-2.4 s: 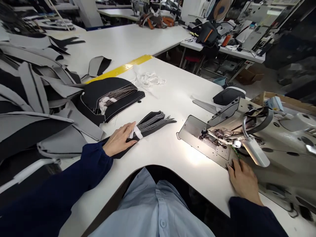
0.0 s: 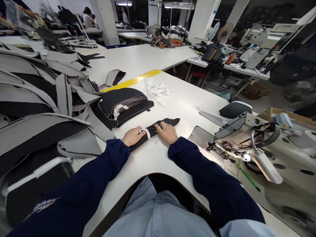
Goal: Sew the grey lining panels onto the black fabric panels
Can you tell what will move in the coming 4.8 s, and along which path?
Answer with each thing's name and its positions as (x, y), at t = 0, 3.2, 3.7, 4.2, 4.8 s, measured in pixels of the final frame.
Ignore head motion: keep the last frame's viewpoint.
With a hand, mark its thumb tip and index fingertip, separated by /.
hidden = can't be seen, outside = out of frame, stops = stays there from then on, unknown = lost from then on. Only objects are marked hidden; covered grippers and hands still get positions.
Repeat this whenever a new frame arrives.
bundle of curved black-and-grey panels: hidden hidden (55, 190) (42, 190) (110, 175)
blue thread snips: (158, 130) hidden (161, 191) (133, 179) (129, 164)
white fabric tie: hidden hidden (31, 185) (14, 200) (117, 159)

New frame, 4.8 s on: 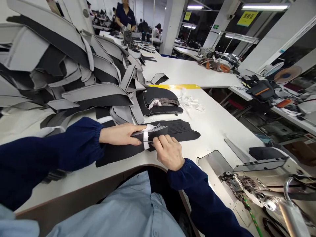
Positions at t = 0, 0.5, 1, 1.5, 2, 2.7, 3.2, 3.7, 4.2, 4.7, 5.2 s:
bundle of curved black-and-grey panels: (134, 145) (137, 140) (151, 144) (163, 111) (161, 115) (169, 115) (169, 115) (165, 114) (163, 113) stops
blue thread snips: (154, 143) (155, 148) (182, 153) (185, 117) (180, 123) hidden hidden hidden hidden hidden hidden
white fabric tie: (147, 135) (151, 127) (161, 134) (165, 103) (164, 88) hidden hidden hidden hidden hidden hidden
left hand: (139, 141)/(149, 130) (145, 134)/(153, 126) (156, 140)/(165, 130) (166, 106)/(164, 105) (161, 80)/(162, 82) (168, 143)/(175, 143) unknown
right hand: (156, 141)/(154, 140) (156, 148)/(155, 145) (190, 142)/(180, 141) (184, 106)/(183, 110) (182, 112)/(182, 114) unknown

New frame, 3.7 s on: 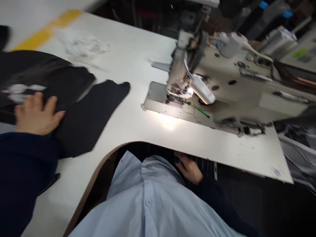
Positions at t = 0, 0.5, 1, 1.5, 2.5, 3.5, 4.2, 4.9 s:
bundle of curved black-and-grey panels: (59, 97) (67, 96) (64, 92) stops
wide grey lining panel: hidden hidden hidden hidden (127, 107) (150, 103) stops
black fabric strip: hidden hidden hidden hidden (127, 140) (133, 136) (132, 136) (135, 134)
right hand: (177, 159)/(176, 154) (185, 135)/(186, 125) (113, 116)/(104, 114) (114, 116)/(108, 114) (134, 129)/(129, 120) (140, 124)/(141, 114) (142, 122)/(143, 112) (146, 120)/(144, 115)

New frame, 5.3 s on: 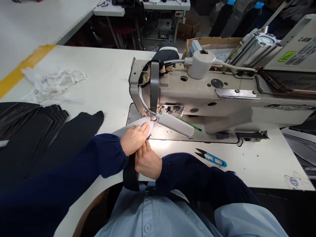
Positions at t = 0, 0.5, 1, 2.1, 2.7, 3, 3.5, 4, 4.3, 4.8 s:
wide grey lining panel: (134, 128) (131, 126) (134, 124) (138, 124) (138, 119) (138, 115) (136, 103) (135, 96) (135, 92) (136, 95)
black fabric strip: (131, 171) (138, 167) (137, 167) (149, 145) (150, 145) (148, 142) (149, 129) (150, 122) (148, 122) (145, 122)
left hand: (142, 135)/(146, 131) (145, 129)/(146, 126) (136, 132)/(143, 129) (135, 144)/(142, 143) (138, 143)/(148, 142) (142, 138)/(148, 142) (145, 126)/(150, 128) (147, 120)/(150, 122) (138, 113)/(144, 114) (133, 107)/(137, 106)
right hand: (137, 157)/(134, 148) (143, 157)/(140, 147) (144, 159)/(143, 144) (144, 166)/(142, 157) (137, 167)/(138, 157) (137, 161)/(138, 150) (138, 144)/(140, 135) (138, 137)/(140, 129) (141, 138)/(139, 131) (142, 137)/(140, 128)

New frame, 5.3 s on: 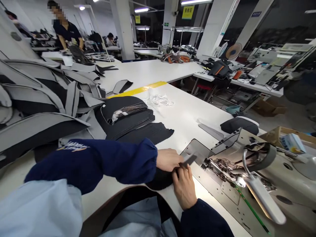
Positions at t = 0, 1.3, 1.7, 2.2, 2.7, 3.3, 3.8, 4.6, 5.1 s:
wide grey lining panel: (165, 174) (181, 151) (180, 152) (181, 152) (184, 154) (180, 161) (183, 157) (190, 150) (194, 145)
narrow grey lining panel: hidden hidden (168, 180) (169, 180) (174, 184) (179, 186) (187, 179) (198, 165) (201, 161)
right hand: (176, 175)/(171, 170) (176, 182)/(175, 170) (178, 183)/(175, 174) (179, 184)/(177, 174) (183, 187)/(181, 176) (173, 204)/(171, 203) (175, 197)/(173, 197) (184, 184)/(181, 184) (188, 178)/(186, 172)

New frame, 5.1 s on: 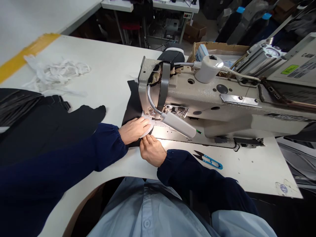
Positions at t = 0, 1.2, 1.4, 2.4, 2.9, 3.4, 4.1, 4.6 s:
wide grey lining panel: (133, 111) (129, 101) (128, 100) (137, 118) hidden hidden hidden hidden
narrow grey lining panel: (147, 121) (131, 83) (129, 82) (111, 90) hidden hidden hidden hidden
wide grey lining panel: hidden hidden hidden hidden hidden outside outside (26, 145)
black fabric strip: hidden hidden hidden hidden hidden hidden (76, 159) (88, 167)
left hand: (142, 129)/(146, 130) (148, 126)/(147, 127) (147, 124)/(148, 124) (143, 102)/(141, 101) unknown
right hand: (141, 144)/(139, 140) (141, 137)/(140, 133) (142, 133)/(142, 128) (141, 146)/(136, 144) (105, 156)/(97, 152) (81, 156)/(78, 155) (86, 154)/(83, 150) (97, 159)/(102, 158)

